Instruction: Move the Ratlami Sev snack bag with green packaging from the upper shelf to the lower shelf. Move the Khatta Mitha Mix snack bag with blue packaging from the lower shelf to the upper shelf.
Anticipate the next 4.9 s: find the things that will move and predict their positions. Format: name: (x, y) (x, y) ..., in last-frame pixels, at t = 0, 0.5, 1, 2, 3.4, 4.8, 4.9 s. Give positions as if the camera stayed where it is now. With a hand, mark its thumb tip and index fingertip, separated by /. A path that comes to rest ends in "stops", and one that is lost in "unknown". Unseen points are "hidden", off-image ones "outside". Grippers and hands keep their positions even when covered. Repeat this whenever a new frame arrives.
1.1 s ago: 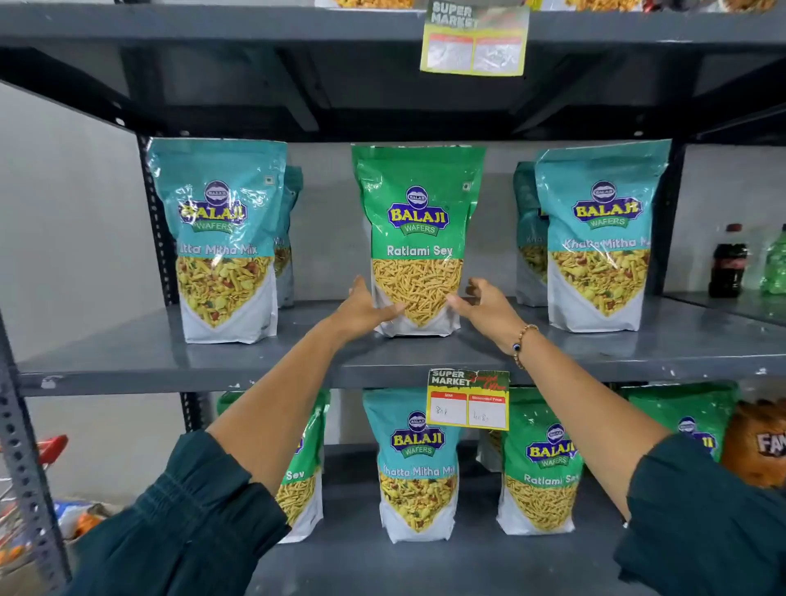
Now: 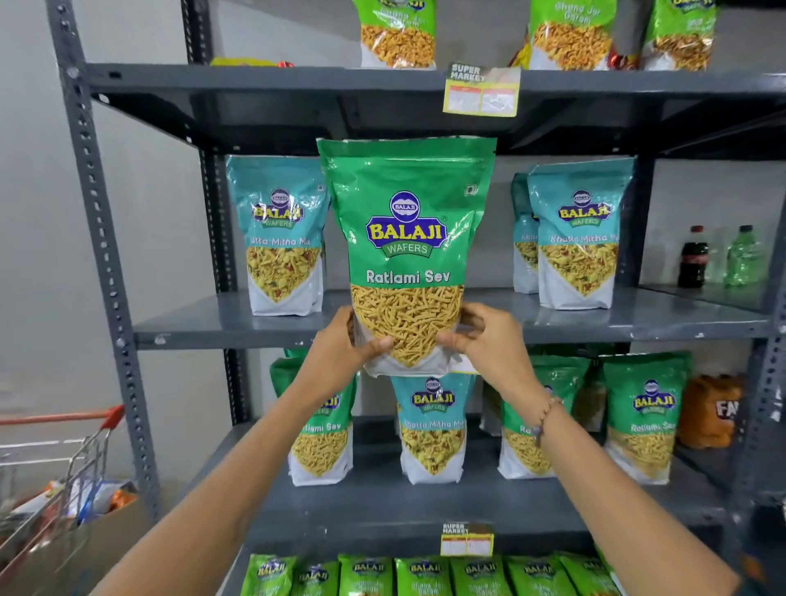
green Ratlami Sev snack bag: (407, 256) (358, 406) (334, 436) (345, 432) stops
blue Khatta Mitha Mix snack bag: (432, 424) (432, 424) (432, 424) (432, 424) (467, 442) (445, 226) (444, 230)
left hand: (397, 338)/(371, 321) (350, 491)/(317, 456) (335, 499)/(307, 471) (381, 500)/(374, 511) (443, 515)/(423, 488) (423, 278)/(415, 269) (423, 281)/(414, 275)
right hand: (433, 340)/(440, 310) (384, 486)/(397, 449) (362, 492)/(368, 468) (401, 482)/(403, 474) (486, 518)/(497, 492) (459, 279)/(466, 267) (459, 281)/(465, 271)

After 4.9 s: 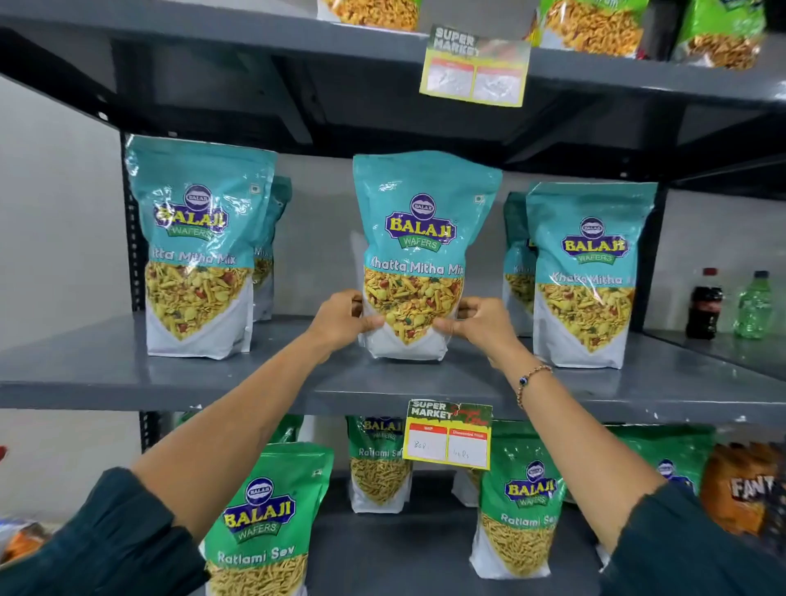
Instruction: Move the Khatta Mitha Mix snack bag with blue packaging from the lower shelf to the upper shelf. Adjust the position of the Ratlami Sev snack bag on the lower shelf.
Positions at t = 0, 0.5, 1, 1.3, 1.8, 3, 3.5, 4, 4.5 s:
green Ratlami Sev snack bag: (260, 526) (260, 526) (260, 526) (260, 526) (260, 526) (386, 479) stops
blue Khatta Mitha Mix snack bag: (418, 256) (408, 267) (404, 342) stops
green Ratlami Sev snack bag: (282, 430) (282, 430) (282, 430) (282, 430) (282, 430) (282, 430) (282, 430) (282, 430) (217, 471)
left hand: (385, 321)/(374, 312) (381, 325)/(374, 317) (366, 317)/(358, 309) (352, 379)/(359, 383) outside (374, 551)/(349, 533) (379, 545)/(351, 523) (208, 551)/(165, 541) (218, 554)/(208, 531)
right hand: (433, 325)/(442, 311) (427, 326)/(433, 313) (450, 319)/(456, 307) (389, 381)/(389, 374) outside (407, 545)/(414, 526) (407, 542)/(417, 518) (265, 558)/(296, 522) (245, 558)/(271, 527)

